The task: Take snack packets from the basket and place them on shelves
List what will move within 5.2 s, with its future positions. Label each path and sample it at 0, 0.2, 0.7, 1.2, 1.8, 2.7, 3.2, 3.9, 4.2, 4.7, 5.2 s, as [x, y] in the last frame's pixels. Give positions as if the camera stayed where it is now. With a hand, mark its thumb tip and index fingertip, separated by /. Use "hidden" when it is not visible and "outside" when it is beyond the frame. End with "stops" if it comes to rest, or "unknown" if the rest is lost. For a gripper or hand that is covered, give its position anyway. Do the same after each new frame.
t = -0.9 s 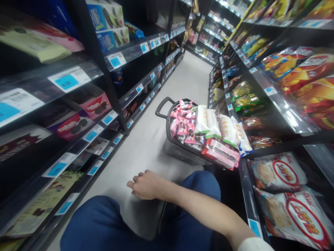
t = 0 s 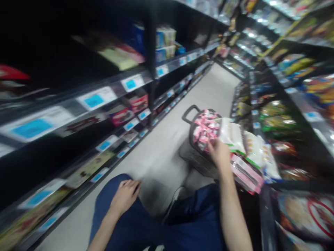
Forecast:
small pink Nabati snack packet: hidden hidden hidden [207, 139] [197, 145] [141, 182] [149, 181] [147, 184] stops
left hand: [139, 186]/[142, 184] [139, 182]/[142, 180] [142, 182]/[144, 180] [141, 182]/[144, 180] [140, 184]/[141, 181] [147, 187]/[146, 178] [150, 188]/[146, 176] [135, 195]/[137, 182] [134, 194]/[135, 184] [129, 195]/[133, 182] [131, 194]/[132, 187]
right hand: [208, 142]/[210, 145] [208, 145]/[213, 150] [202, 143]/[214, 140] [204, 147]/[215, 141] [193, 155]/[201, 143] [147, 187]/[147, 176] [154, 183]/[154, 175] [159, 185]/[151, 178] [158, 187]/[150, 179] [155, 185]/[151, 179] [156, 186]/[153, 179]

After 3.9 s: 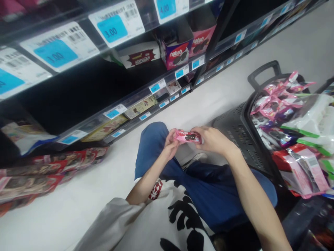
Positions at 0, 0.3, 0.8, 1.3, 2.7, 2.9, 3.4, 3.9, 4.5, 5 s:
small pink Nabati snack packet: [188, 137] [188, 137] [187, 136] [188, 137] [187, 135] [187, 133] [185, 135] [186, 135] [185, 135] [180, 134]
left hand: [178, 141]/[178, 132] [177, 140]/[177, 133] [174, 138]/[175, 131] [175, 139]/[174, 134] [184, 139]/[184, 133] [184, 139]/[181, 130] [182, 140]/[176, 129] [184, 141]/[178, 134] [184, 141]/[179, 140] [180, 139]/[173, 138]
right hand: [198, 143]/[192, 134] [197, 144]/[191, 134] [195, 142]/[192, 135] [195, 142]/[193, 135] [197, 128]/[196, 130] [193, 133]/[195, 130] [190, 136]/[192, 136] [190, 136]/[192, 137] [190, 136]/[192, 136] [184, 133]/[185, 133]

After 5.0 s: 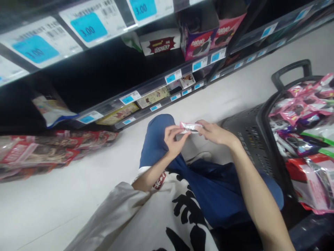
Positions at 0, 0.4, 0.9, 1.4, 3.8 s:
small pink Nabati snack packet: [190, 128] [186, 126] [193, 128] [199, 142] hidden
left hand: [189, 133]/[183, 131] [183, 129]/[173, 122] [193, 134]/[185, 123] [200, 146]/[205, 138] [238, 11]/[228, 20]
right hand: [195, 127]/[195, 128] [191, 130]/[194, 122] [207, 127]/[201, 124] [207, 145]/[204, 142] [199, 142]/[196, 137]

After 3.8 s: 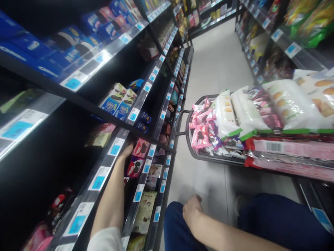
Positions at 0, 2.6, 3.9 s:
white and green biscuit packet: [226, 115] [164, 241] [165, 219]
left hand: [133, 141]/[136, 143] outside [160, 224]/[161, 215]

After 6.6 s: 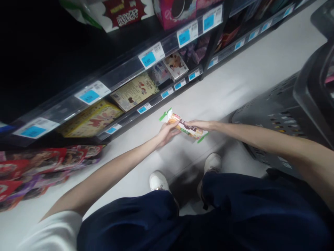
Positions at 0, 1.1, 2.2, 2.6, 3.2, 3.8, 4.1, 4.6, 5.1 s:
left hand: [180, 121]/[181, 121] [179, 128]/[177, 123] [181, 130]/[179, 125] [180, 132]/[179, 126] [178, 130]/[176, 122] [179, 131]/[176, 125] [179, 130]/[176, 124] [179, 128]/[176, 125] [181, 128]/[179, 128]

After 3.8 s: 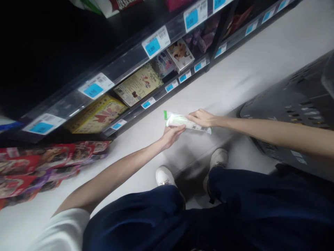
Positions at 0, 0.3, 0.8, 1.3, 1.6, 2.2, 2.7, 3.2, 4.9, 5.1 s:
white and green biscuit packet: [187, 122] [189, 123] [191, 123] [193, 124] [191, 124] [189, 120] [188, 121] [188, 123] [184, 116] [185, 118]
left hand: [185, 126]/[182, 119] [186, 125]/[182, 119] [186, 123]/[182, 120] [188, 123]/[186, 123] [186, 122]/[184, 122] [171, 113]/[177, 115] [171, 116]/[176, 117] [173, 122]/[175, 117] [169, 114]/[170, 105] [173, 120]/[173, 103]
right hand: [185, 116]/[191, 124] [186, 115]/[195, 124] [186, 113]/[196, 124] [188, 114]/[191, 126] [185, 116]/[193, 126] [186, 119]/[191, 118] [186, 121]/[190, 118] [184, 125]/[188, 128] [187, 128]/[180, 116] [192, 132]/[183, 121]

